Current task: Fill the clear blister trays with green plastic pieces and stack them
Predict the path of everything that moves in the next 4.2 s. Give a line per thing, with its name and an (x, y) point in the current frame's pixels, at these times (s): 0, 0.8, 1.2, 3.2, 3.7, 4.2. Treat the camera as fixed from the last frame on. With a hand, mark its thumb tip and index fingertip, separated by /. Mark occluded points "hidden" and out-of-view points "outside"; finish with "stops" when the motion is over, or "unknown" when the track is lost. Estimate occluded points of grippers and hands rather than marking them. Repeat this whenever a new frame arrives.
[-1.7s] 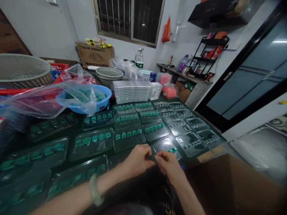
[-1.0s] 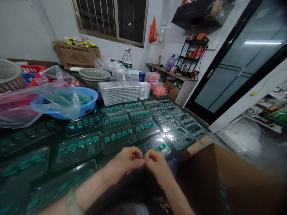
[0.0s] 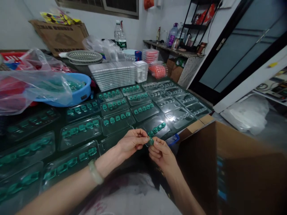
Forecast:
small green plastic piece: (151, 142) (171, 131) (173, 120) hidden hidden hidden
left hand: (150, 141)/(147, 139) (169, 132)/(167, 131) (142, 125)/(142, 124) outside outside outside
right hand: (155, 142)/(155, 146) (173, 132)/(173, 129) (175, 120)/(175, 119) (57, 54)/(57, 45) (25, 196)/(19, 201) outside

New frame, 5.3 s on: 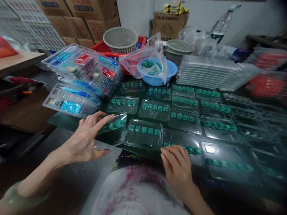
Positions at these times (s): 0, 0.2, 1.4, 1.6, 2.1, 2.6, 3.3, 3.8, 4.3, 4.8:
clear blister tray with green pieces: (111, 130) (146, 133) (153, 132) (146, 132) (122, 132) stops
clear blister tray with green pieces: (143, 134) (143, 134) (153, 134) (146, 134) hidden hidden hidden hidden hidden hidden
clear blister tray with green pieces: (183, 145) (183, 145) (183, 145) (184, 145) (180, 150) (195, 163) (128, 132) (128, 127) (132, 122) (132, 125)
left hand: (111, 145)/(116, 117) (136, 148)/(148, 120) (150, 148)/(160, 122) (141, 146)/(152, 123) (159, 169)/(172, 133) (179, 180)/(195, 148) (123, 149)/(136, 125) (125, 142)/(135, 118) (130, 136)/(135, 111) (131, 142)/(136, 113)
right hand: (165, 156)/(160, 150) (170, 154)/(165, 148) (191, 158)/(190, 150) (188, 160)/(186, 154) (176, 169)/(172, 165) (222, 187)/(227, 179) (160, 127)/(159, 123) (158, 121)/(157, 118) (158, 117)/(159, 119) (148, 124)/(147, 120)

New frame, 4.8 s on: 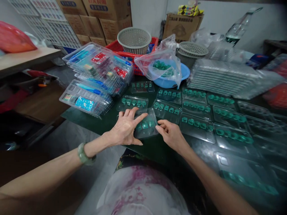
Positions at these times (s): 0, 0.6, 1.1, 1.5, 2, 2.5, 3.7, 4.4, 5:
clear blister tray with green pieces: (143, 126) (140, 127) (142, 137) (138, 127) (136, 130) (137, 129) (134, 131) hidden hidden
clear blister tray with green pieces: (167, 111) (167, 111) (167, 111) (167, 111) (167, 111) (167, 111) (161, 110) (137, 126) (138, 128)
left hand: (141, 143)/(147, 114) (142, 133)/(143, 106) (140, 107)/(142, 111) (120, 123)/(119, 124) (115, 137)/(111, 139) (144, 140)/(145, 118) (144, 100)/(144, 99) (136, 139)/(136, 113) (138, 146)/(141, 117)
right hand: (159, 126)/(158, 123) (159, 126)/(160, 128) (157, 115)/(158, 116) (153, 111)/(152, 109) (152, 116)/(148, 116) (157, 119)/(155, 113) (171, 127)/(168, 129) (147, 144)/(146, 148) (146, 100)/(147, 100)

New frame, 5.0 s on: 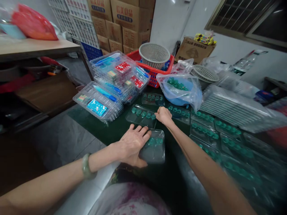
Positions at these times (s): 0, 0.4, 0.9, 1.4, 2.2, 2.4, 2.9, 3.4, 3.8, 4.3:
clear blister tray with green pieces: (142, 116) (148, 113) (157, 109) (155, 120) (150, 145) (151, 145) (147, 145) (146, 145) (146, 145) hidden
clear blister tray with green pieces: (180, 114) (180, 114) (180, 114) (180, 114) (180, 114) (180, 114) (180, 114) (180, 113) (179, 120) (156, 150)
left hand: (147, 166)/(153, 133) (149, 167)/(157, 133) (150, 168)/(157, 130) (147, 160)/(147, 129) (150, 162)/(158, 134) (153, 165)/(160, 134) (151, 163)/(163, 138) (152, 172)/(165, 135) (156, 134)/(157, 115) (150, 175)/(159, 132)

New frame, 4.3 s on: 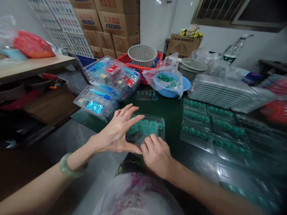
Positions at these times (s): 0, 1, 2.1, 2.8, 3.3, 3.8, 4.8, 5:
clear blister tray with green pieces: (146, 133) (143, 130) (140, 130) (140, 130) hidden hidden hidden hidden
clear blister tray with green pieces: (147, 95) (147, 95) (160, 104) (168, 110) (141, 129) (144, 131) (149, 101) (148, 98)
left hand: (140, 150)/(144, 116) (138, 147)/(149, 120) (138, 149)/(147, 117) (125, 121)/(123, 98) (125, 129)/(122, 111) (137, 147)/(142, 120) (137, 110)/(150, 92) (138, 106)/(150, 88)
right hand: (144, 147)/(145, 151) (156, 102)/(153, 100) (166, 113)/(166, 115) (179, 131)/(179, 137) (154, 146)/(154, 150) (153, 149)/(151, 150) (150, 114)/(149, 102) (150, 110)/(149, 97)

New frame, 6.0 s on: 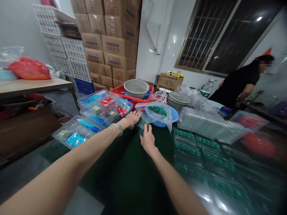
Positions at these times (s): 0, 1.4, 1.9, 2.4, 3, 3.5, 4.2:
clear blister tray with green pieces: (190, 174) (190, 174) (190, 174) (194, 173) (160, 168) stops
left hand: (131, 127)/(144, 113) (147, 184)/(151, 165) (147, 183)/(151, 165) (187, 191)/(186, 187) (169, 163)/(171, 159) (173, 164)/(175, 164) (174, 167)/(170, 164)

